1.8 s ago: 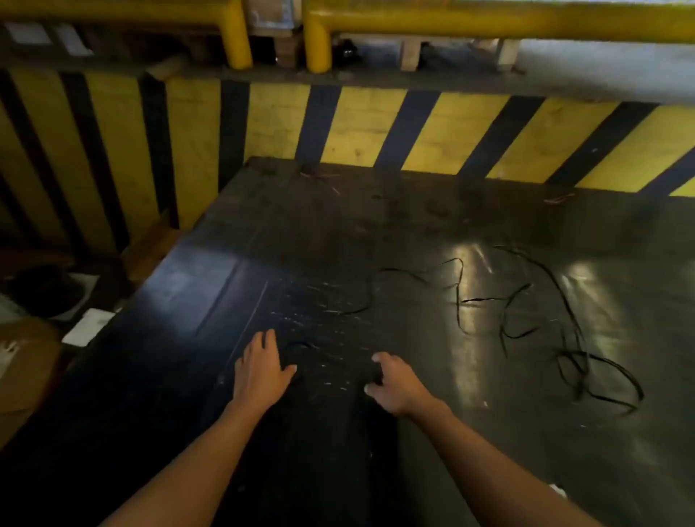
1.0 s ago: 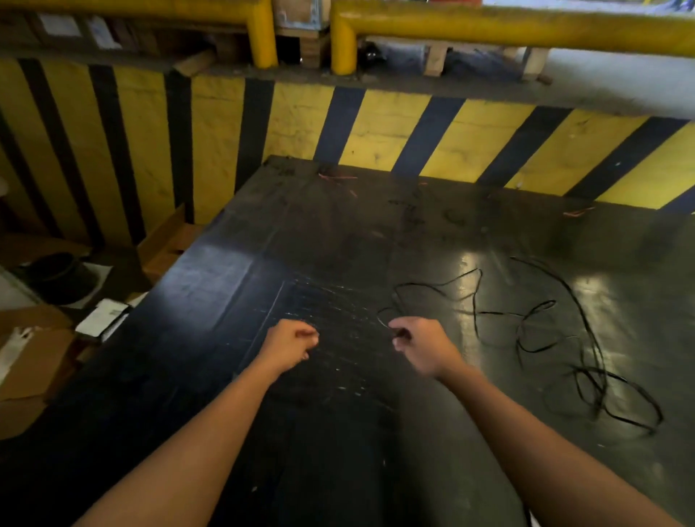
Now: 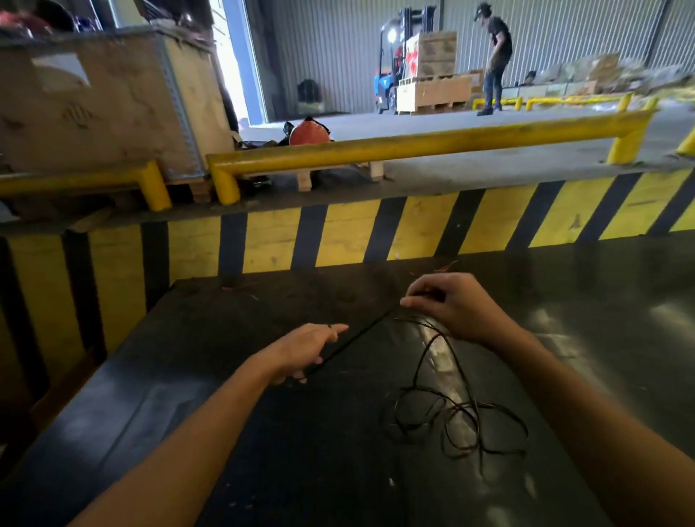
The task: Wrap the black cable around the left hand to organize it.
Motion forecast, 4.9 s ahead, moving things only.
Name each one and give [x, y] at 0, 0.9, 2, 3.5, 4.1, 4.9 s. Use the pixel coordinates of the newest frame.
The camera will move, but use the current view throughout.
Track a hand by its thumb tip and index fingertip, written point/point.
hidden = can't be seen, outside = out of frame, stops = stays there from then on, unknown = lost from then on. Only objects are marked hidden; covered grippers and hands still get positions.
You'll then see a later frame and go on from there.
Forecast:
black cable: [440, 397] [456, 379] [355, 304] [333, 278] [353, 242] [333, 233]
left hand: [335, 329]/[348, 322] [370, 319]/[398, 321] [316, 202]/[335, 180] [326, 222]/[336, 205] [329, 189]/[355, 175] [311, 190]/[328, 174]
right hand: [404, 304]/[401, 300] [420, 259]/[423, 266] [369, 347]/[383, 366] [379, 331]/[385, 346] [364, 326]/[369, 339] [360, 326]/[370, 350]

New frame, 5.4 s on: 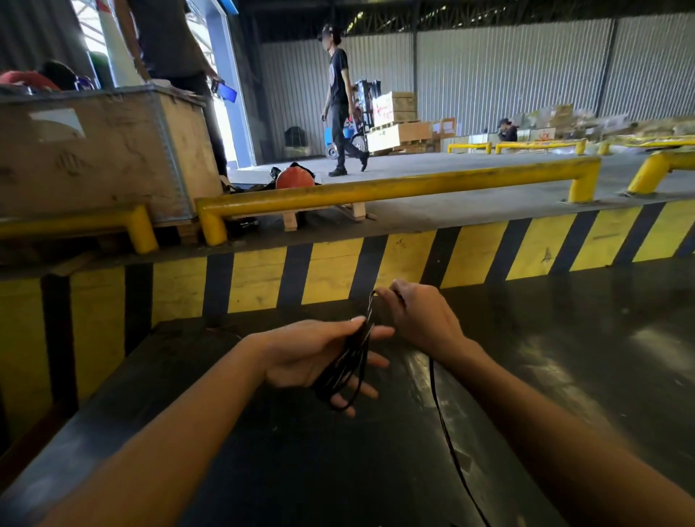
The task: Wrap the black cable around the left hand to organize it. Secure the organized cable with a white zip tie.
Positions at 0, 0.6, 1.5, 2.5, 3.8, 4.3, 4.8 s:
black cable: [347, 364] [323, 366] [346, 395] [354, 354] outside outside outside
black and white cable tie: hidden hidden hidden hidden hidden outside [363, 469]
left hand: [362, 318]/[394, 329] [337, 338]/[346, 345] [362, 353]/[386, 369] [348, 310]/[358, 336] outside outside [350, 467]/[363, 467]
right hand: [379, 289]/[386, 301] [385, 310]/[396, 312] [390, 306]/[392, 313] [369, 350]/[353, 345] outside outside [367, 461]/[366, 460]

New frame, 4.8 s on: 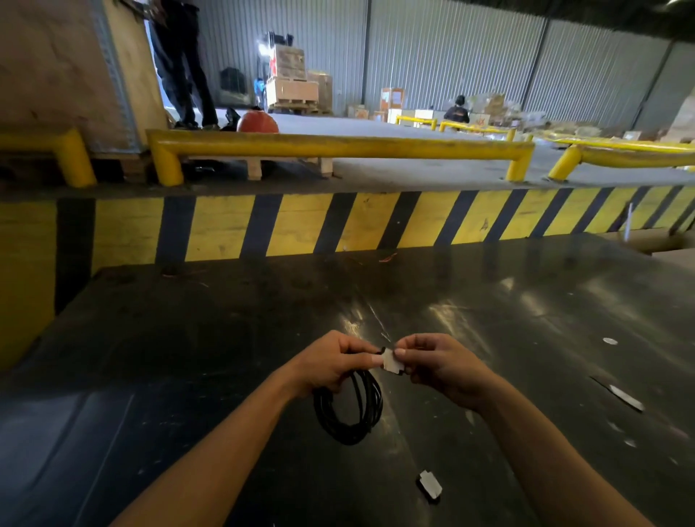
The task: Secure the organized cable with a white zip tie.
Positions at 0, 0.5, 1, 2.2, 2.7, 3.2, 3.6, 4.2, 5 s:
black cable: [349, 405] [357, 379] [364, 374] [379, 331] [381, 328] [388, 331] [401, 342] [358, 433] [382, 420]
black and white cable tie: [391, 361] [383, 333] [391, 331] [376, 311] [382, 312] [405, 292] [419, 303] [376, 431] hidden
black and white cable tie: [430, 486] [430, 486] [430, 486] [430, 486] [430, 486] [430, 486] [430, 486] [430, 486] [424, 372]
left hand: [382, 358]/[389, 360] [381, 324]/[382, 339] [391, 318]/[399, 332] [374, 275]/[383, 286] [374, 277]/[382, 271] [382, 283]/[383, 271] [404, 306]/[394, 283] [365, 416]/[358, 401] [400, 386]/[403, 393]
right hand: [393, 356]/[393, 354] [376, 339]/[381, 331] [396, 325]/[385, 331] [389, 297]/[381, 295] [374, 326]/[390, 294] [398, 294]/[393, 297] [412, 305]/[420, 284] [428, 445]/[433, 439] [417, 377]/[422, 369]

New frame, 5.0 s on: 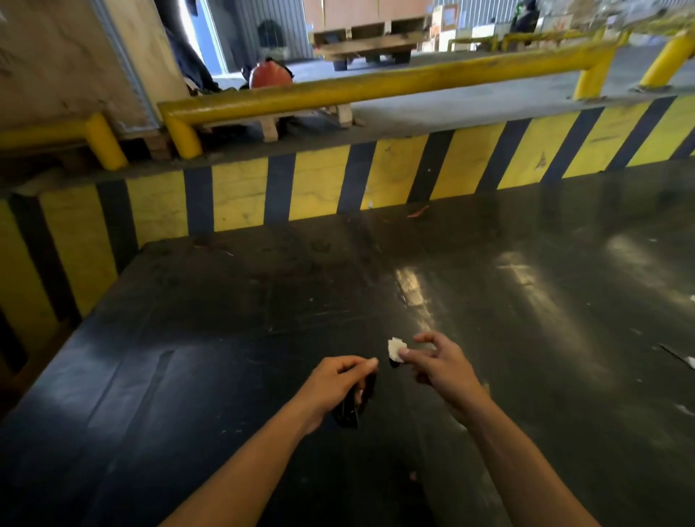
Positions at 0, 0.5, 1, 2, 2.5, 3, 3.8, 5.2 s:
black cable: [354, 398] [368, 336] [393, 329] [405, 283] [417, 306] [426, 312] [415, 313] [378, 364]
black and white cable tie: hidden hidden [414, 327] [429, 297] [426, 327] [440, 339] [435, 342] hidden
black and white cable tie: [396, 350] [388, 294] [428, 268] [426, 268] [456, 241] [436, 270] [416, 267] [387, 333]
left hand: [376, 362]/[383, 369] [384, 305]/[395, 305] [407, 304]/[416, 310] [391, 281]/[400, 269] [409, 300]/[420, 287] [413, 304]/[424, 284] [406, 291]/[417, 279] [372, 361]/[386, 377]
right hand: [400, 352]/[406, 343] [395, 307]/[384, 294] [436, 264]/[427, 270] [426, 271]/[432, 273] [456, 243]/[460, 238] [430, 275]/[422, 290] [432, 289]/[431, 255] [390, 338]/[388, 329]

